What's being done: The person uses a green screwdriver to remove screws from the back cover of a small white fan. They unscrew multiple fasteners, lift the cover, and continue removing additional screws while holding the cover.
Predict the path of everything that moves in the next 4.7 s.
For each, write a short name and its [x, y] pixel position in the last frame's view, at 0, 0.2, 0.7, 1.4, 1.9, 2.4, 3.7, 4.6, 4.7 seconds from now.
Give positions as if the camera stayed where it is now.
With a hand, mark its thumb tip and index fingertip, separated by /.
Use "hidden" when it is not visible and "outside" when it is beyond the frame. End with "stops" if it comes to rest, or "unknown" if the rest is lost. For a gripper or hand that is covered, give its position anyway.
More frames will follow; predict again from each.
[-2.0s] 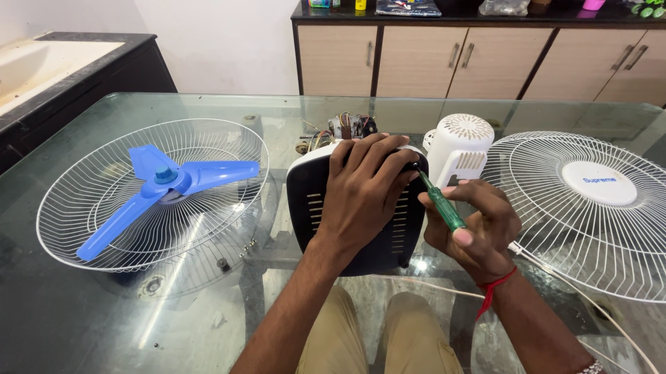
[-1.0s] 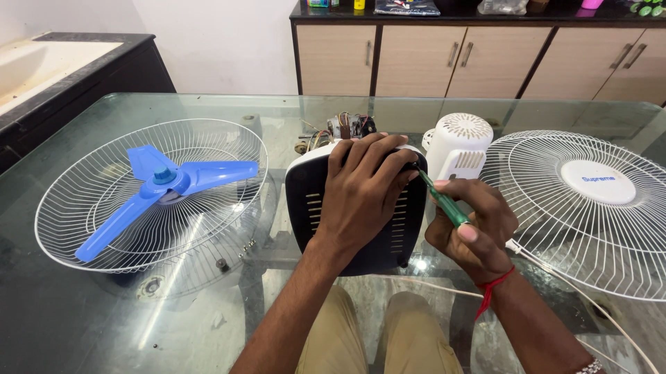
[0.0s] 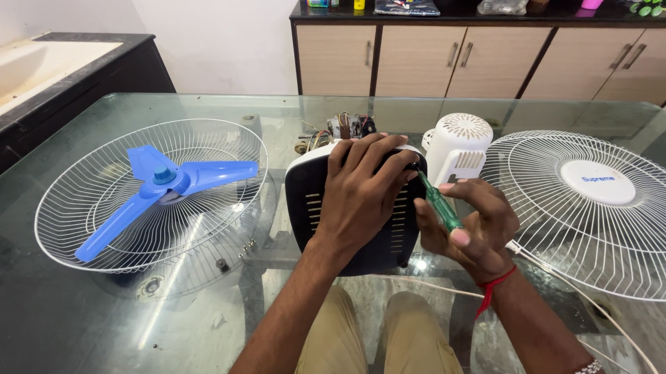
right hand: [417, 202]/[454, 223] [430, 196]/[459, 220] [417, 200]/[447, 226] [414, 202]/[441, 230] [423, 202]/[447, 228] [430, 202]/[449, 225] [418, 202]/[452, 229] stops

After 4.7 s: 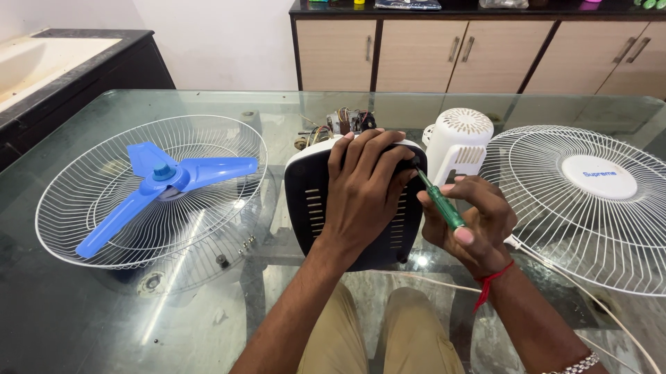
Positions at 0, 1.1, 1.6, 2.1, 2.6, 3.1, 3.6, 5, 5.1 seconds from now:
green screwdriver: [441, 202] [470, 177] [462, 176] [474, 174] [485, 171] [488, 170] [479, 178] [475, 185] [474, 185]
screw with black rubber foot: [415, 162] [415, 162] [416, 169] [418, 175] [428, 181] [436, 177] [426, 175] hidden hidden
left hand: [412, 171]/[406, 154] [417, 173]/[407, 157] [408, 174]/[409, 163] [410, 174]/[412, 172] [423, 183]/[424, 173] [442, 191]/[439, 167] [426, 183]/[425, 168] [218, 219]/[219, 206] [216, 226]/[217, 215]
right hand: [418, 200]/[452, 224] [440, 169]/[439, 153] [419, 181]/[423, 163] [428, 179]/[429, 170] [439, 181]/[438, 172] [445, 181]/[444, 172] [436, 183]/[434, 174] [434, 172]/[422, 175] [432, 174]/[421, 176]

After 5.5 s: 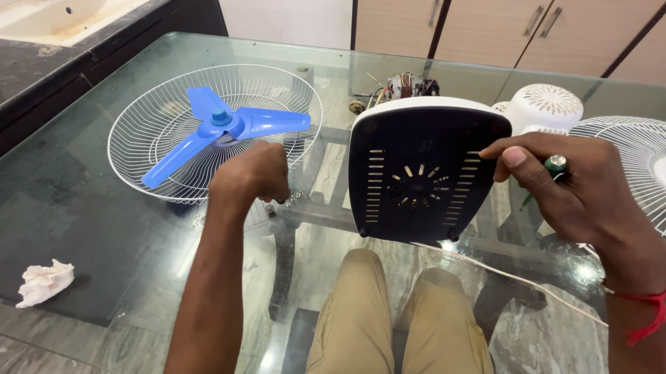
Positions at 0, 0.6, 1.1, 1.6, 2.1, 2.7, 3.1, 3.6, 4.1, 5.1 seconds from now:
green screwdriver: [553, 168] [554, 167] [557, 167] [542, 173] [535, 179] [522, 154] [531, 144] [460, 199] [425, 252] [426, 258]
white fan body with black base cover: [425, 171] [424, 170] [424, 170] [423, 170] [433, 168] [441, 147] [443, 146] [446, 148] stops
left hand: [278, 196]/[277, 193] [278, 193]/[281, 191] [276, 196]/[278, 190] [361, 190]/[347, 150] [386, 185]/[375, 175] [402, 168]/[393, 170] [407, 173]/[397, 175] [412, 194]/[411, 197] [405, 203]/[410, 190] [402, 199]/[408, 189]
right hand: [506, 151]/[490, 151] [506, 150]/[492, 150] [510, 149]/[495, 150] [501, 169]/[508, 178] [502, 193]/[498, 176] [498, 155]/[502, 124] [507, 140]/[512, 129] [453, 202]/[453, 185] [425, 240]/[416, 230] [419, 242]/[409, 237]

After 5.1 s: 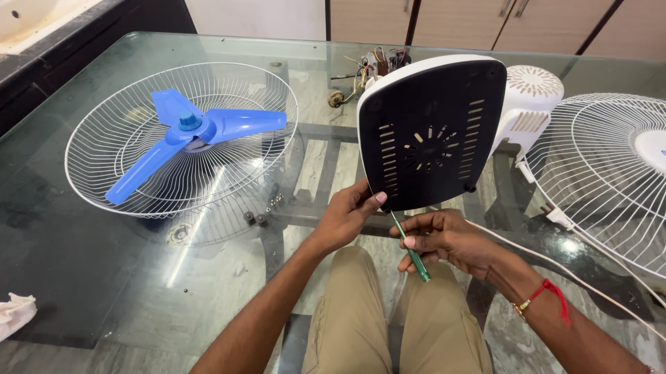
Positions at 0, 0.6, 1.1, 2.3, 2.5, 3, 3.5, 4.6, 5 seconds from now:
right hand: [405, 239]/[395, 234] [406, 234]/[394, 232] [403, 235]/[391, 229] [404, 225]/[396, 226] [411, 241]/[398, 223] [412, 241]/[397, 239] [410, 240]/[393, 239] [406, 243]/[393, 238] [401, 240]/[393, 239]

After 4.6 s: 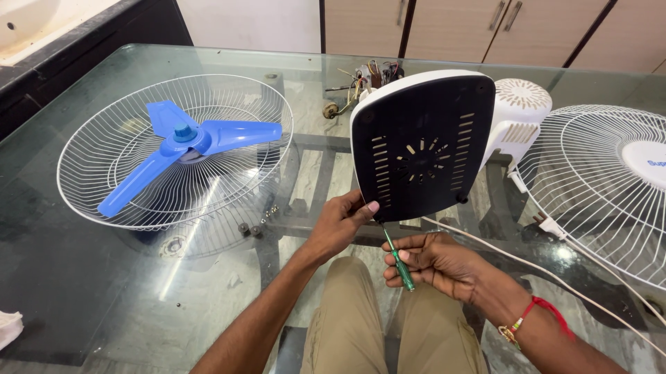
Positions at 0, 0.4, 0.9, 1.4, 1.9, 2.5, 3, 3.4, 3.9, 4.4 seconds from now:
right hand: [401, 253]/[388, 249] [396, 251]/[388, 250] [397, 249]/[391, 245] [391, 249]/[390, 245] [394, 248]/[388, 247] [393, 250]/[390, 248] [386, 250]/[391, 246] [388, 242]/[387, 248] [399, 245]/[386, 250] [395, 248]/[390, 255]

